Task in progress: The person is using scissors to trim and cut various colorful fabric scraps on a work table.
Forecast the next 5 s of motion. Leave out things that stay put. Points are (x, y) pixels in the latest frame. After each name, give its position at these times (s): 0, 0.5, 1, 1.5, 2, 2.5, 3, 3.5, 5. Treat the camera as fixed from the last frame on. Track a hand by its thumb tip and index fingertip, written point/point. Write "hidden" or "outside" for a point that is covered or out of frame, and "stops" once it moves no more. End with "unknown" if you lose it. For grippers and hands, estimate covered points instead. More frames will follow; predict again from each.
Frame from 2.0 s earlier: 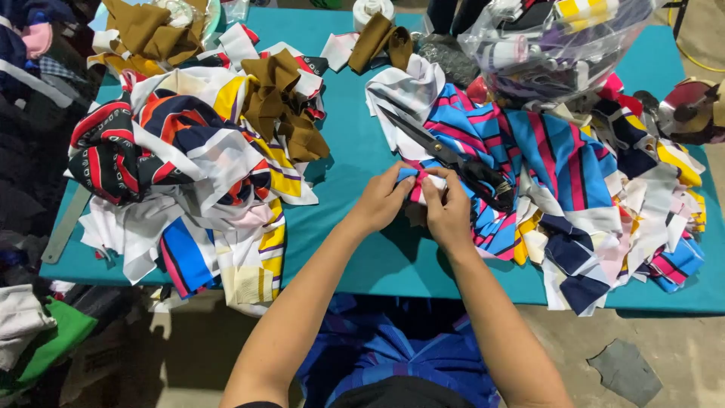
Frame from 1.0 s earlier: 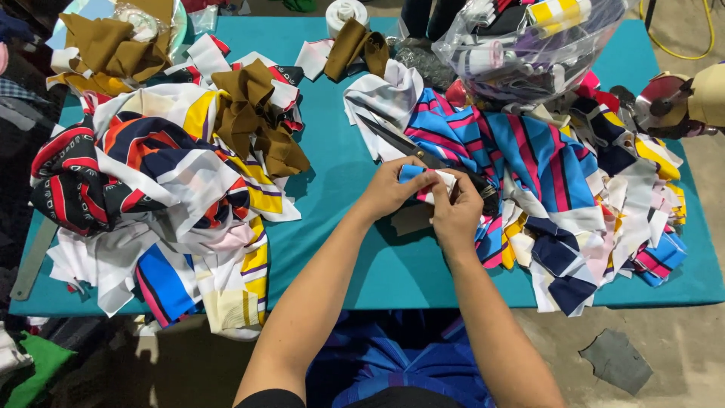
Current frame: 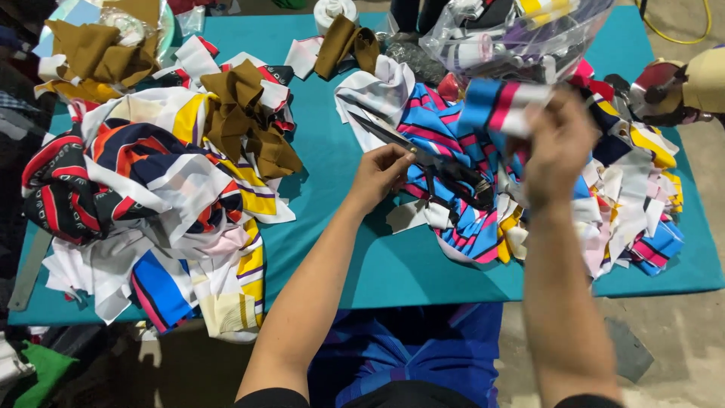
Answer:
small folded striped fabric piece: (504, 108) (515, 6) (515, 6) hidden hidden hidden hidden hidden hidden
large black scissors: (431, 161) (431, 161) (431, 161) (431, 161) (431, 161) (431, 161) (410, 183) (431, 183) (493, 173)
large blue and pink striped fabric: (467, 159) (467, 159) (467, 159) (467, 159) (467, 159) (467, 159) (467, 159) (467, 159) (442, 165)
white fabric strip: (412, 215) (412, 215) (412, 215) (412, 215) (412, 215) (437, 216) (441, 240) (446, 265) (451, 234)
left hand: (414, 156)/(416, 162) (416, 163)/(418, 167) (417, 163)/(414, 173) (414, 163)/(413, 173) (417, 169)/(419, 176) (452, 218)/(438, 202) (435, 244)/(422, 207) (434, 260)/(447, 232) (342, 104)/(330, 93)

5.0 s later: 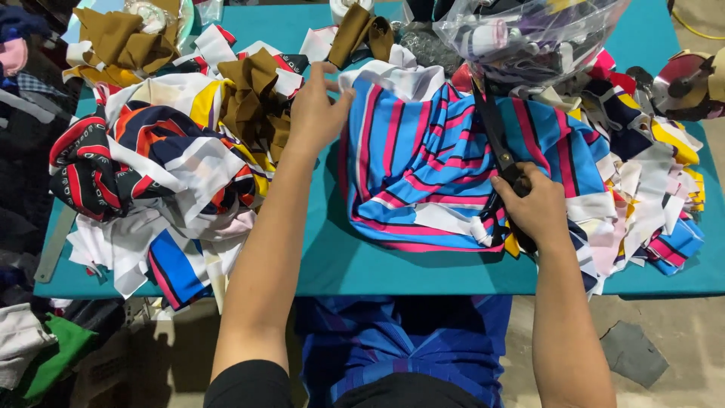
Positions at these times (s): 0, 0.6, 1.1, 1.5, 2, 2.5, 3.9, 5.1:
large black scissors: (504, 160) (510, 156) (506, 160) (500, 158) (499, 158) (488, 141) (484, 142) (490, 164)
large blue and pink striped fabric: (453, 153) (454, 157) (444, 156) (444, 156) (447, 159) (446, 151) (438, 155) (441, 156)
left hand: (354, 91)/(343, 79) (438, 218)/(437, 213) (421, 194)/(420, 194) (417, 191)/(418, 191) (439, 252)/(442, 241) (316, 164)/(314, 146) (363, 190)/(359, 173) (364, 190)/(364, 181)
right hand: (492, 178)/(511, 169) (494, 179)/(507, 170) (498, 177)/(509, 168) (489, 178)/(507, 168) (484, 185)/(507, 169) (499, 176)/(502, 151) (485, 171)/(503, 156) (470, 265)/(465, 261)

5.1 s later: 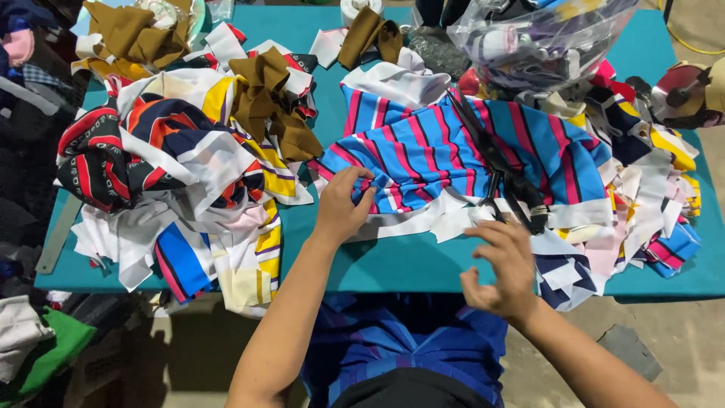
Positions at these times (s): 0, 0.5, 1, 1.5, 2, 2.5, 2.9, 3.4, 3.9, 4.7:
large blue and pink striped fabric: (451, 156) (455, 158) (459, 181) (446, 178) (438, 179) (434, 159) (431, 152) (425, 134) (428, 130) (436, 152)
left hand: (374, 189)/(374, 180) (411, 236)/(430, 206) (407, 190)/(411, 182) (374, 129)/(368, 129) (395, 127)/(379, 113) (329, 56)/(288, 14) (333, 89)/(330, 81) (387, 150)/(374, 109) (406, 214)/(399, 165) (389, 204)/(384, 170)
right hand: (479, 263)/(475, 258) (479, 233)/(459, 219) (464, 234)/(455, 224) (464, 172)/(465, 129) (444, 174)/(448, 151) (445, 172)/(451, 150) (434, 175)/(437, 158) (424, 177)/(434, 153) (418, 199)/(426, 165) (640, 309)/(688, 267)

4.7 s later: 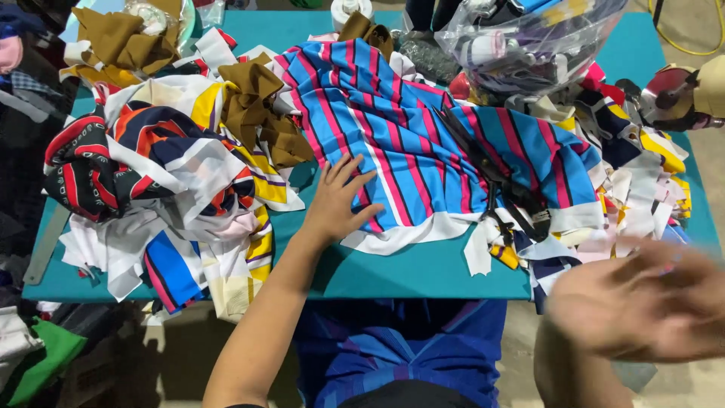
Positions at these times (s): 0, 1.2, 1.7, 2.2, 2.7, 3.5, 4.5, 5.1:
large black scissors: (488, 169) (488, 169) (487, 163) (485, 167) (496, 174) (489, 152) (440, 146) (420, 158)
white fabric strip: (480, 245) (480, 245) (480, 245) (480, 245) (497, 245) (519, 247) (455, 220) (418, 232)
left hand: (381, 206)/(375, 171) (385, 223)/(383, 200) (612, 374)/(636, 362) (412, 298)/(525, 309) (382, 200)/(385, 217) (463, 316)/(532, 328) (423, 224)/(423, 238) (418, 209)/(423, 202)
right hand: (630, 310)/(676, 268) (523, 252)/(529, 226) (502, 215)/(518, 193) (491, 219)/(517, 198) (519, 214)/(520, 207) (519, 216)/(536, 173) (451, 197)/(457, 181) (429, 214)/(445, 191)

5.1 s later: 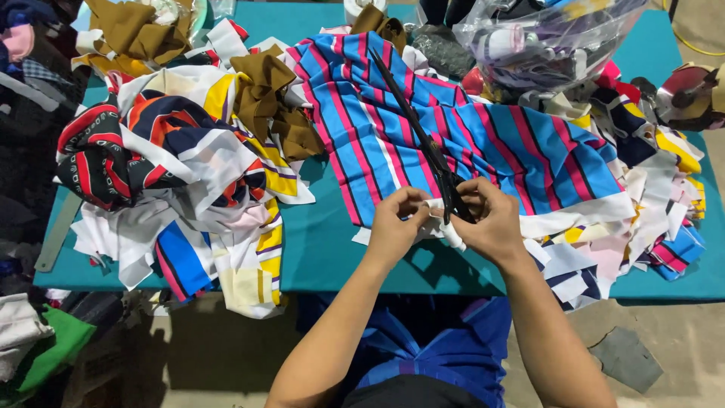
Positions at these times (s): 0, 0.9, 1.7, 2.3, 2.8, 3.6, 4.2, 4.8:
large black scissors: (432, 154) (435, 150) (429, 153) (434, 151) (472, 143) (496, 150) (487, 187) (474, 126)
white fabric strip: (439, 223) (446, 215) (430, 216) (437, 208) (461, 215) (503, 229) (484, 252) (468, 189)
left hand: (428, 206)/(433, 198) (437, 218)/(422, 212) (435, 218)/(428, 197) (449, 203)/(431, 182) (464, 213)/(463, 164) (383, 163)/(384, 162) (392, 180)/(389, 176) (391, 181)/(390, 178)
right hand: (439, 210)/(456, 187) (433, 210)/(466, 159) (435, 210)/(468, 165) (442, 203)/(475, 174) (446, 192)/(448, 160) (482, 223)/(504, 177) (494, 245)/(503, 200) (481, 178)/(494, 143)

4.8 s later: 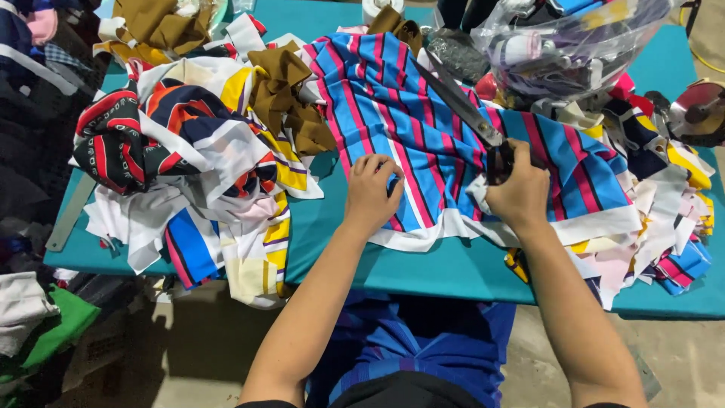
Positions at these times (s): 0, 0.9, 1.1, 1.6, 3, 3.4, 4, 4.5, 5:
large black scissors: (486, 131) (497, 129) (505, 123) (483, 137) (504, 132) (478, 136) (480, 132) (482, 122) (480, 119)
large blue and pink striped fabric: (439, 142) (439, 142) (472, 147) (467, 163) (461, 138) (456, 138) (468, 134) (471, 137) (450, 132)
white fabric strip: (479, 193) (482, 188) (487, 181) (472, 184) (481, 179) (464, 187) (463, 180) (464, 171) (471, 171)
left hand: (401, 182)/(399, 179) (440, 193)/(437, 184) (430, 240)/(426, 228) (393, 161)/(384, 150) (396, 150)/(397, 121) (384, 176)/(387, 159) (400, 183)/(392, 188) (411, 222)/(431, 188) (397, 193)/(412, 174)
right hand: (491, 184)/(505, 150) (500, 159)/(517, 146) (510, 154)/(527, 138) (484, 162)/(502, 148) (488, 158)/(517, 145) (484, 177)/(498, 150) (482, 175)/(498, 144) (486, 165)/(501, 135) (479, 158)/(497, 129)

